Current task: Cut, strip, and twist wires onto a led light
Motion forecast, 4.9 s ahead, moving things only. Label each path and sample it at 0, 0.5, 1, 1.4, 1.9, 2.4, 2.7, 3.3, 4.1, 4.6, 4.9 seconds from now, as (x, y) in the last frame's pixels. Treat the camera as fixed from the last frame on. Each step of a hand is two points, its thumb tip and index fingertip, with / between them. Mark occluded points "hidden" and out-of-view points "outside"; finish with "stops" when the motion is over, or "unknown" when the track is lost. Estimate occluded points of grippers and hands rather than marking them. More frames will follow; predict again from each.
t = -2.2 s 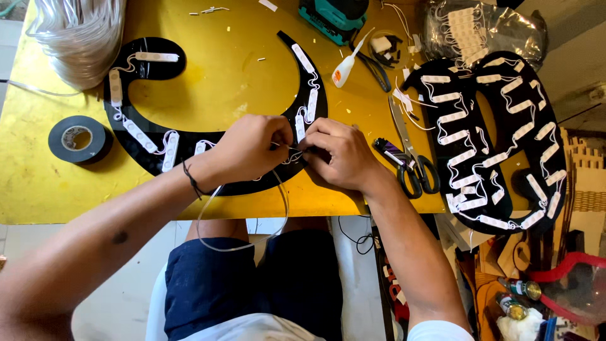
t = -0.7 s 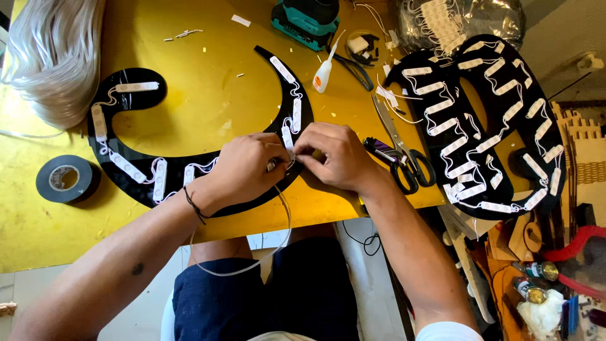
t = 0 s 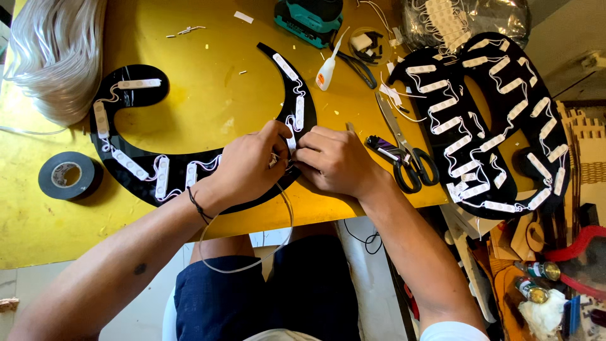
right hand: (292, 159)/(299, 161) (292, 158)/(298, 162) (289, 157)/(300, 164) (292, 159)/(301, 158) (294, 159)/(296, 157) (299, 155)/(300, 159) (297, 153)/(300, 157) (293, 147)/(299, 151) (295, 148)/(299, 152) (299, 144)/(301, 146) (291, 157)/(296, 159)

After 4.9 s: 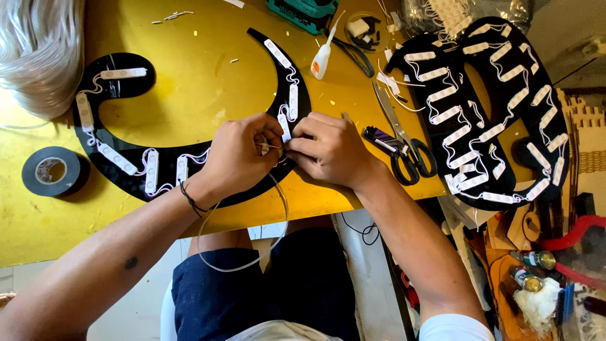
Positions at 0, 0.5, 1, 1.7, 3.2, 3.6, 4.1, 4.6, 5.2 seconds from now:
left hand: (277, 152)/(281, 137) (276, 152)/(281, 138) (276, 153)/(282, 131) (279, 149)/(285, 125) (277, 150)/(281, 141) (279, 150)/(281, 141) (279, 151)/(281, 136) (276, 152)/(285, 127) (279, 152)/(285, 119)

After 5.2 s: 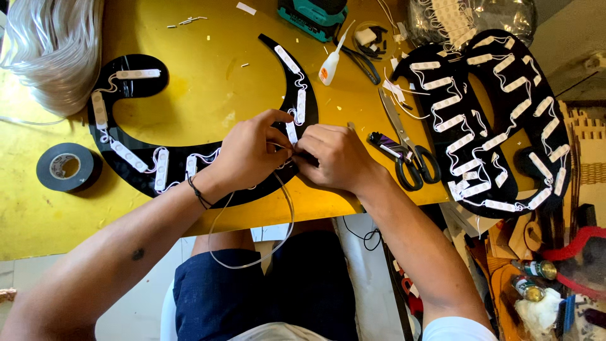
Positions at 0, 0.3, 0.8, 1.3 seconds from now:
left hand: (285, 154)/(293, 122) (284, 155)/(294, 122) (284, 154)/(289, 143) (286, 155)/(286, 151)
right hand: (292, 154)/(300, 152) (298, 149)/(302, 151) (297, 141)/(301, 144) (301, 148)/(304, 151)

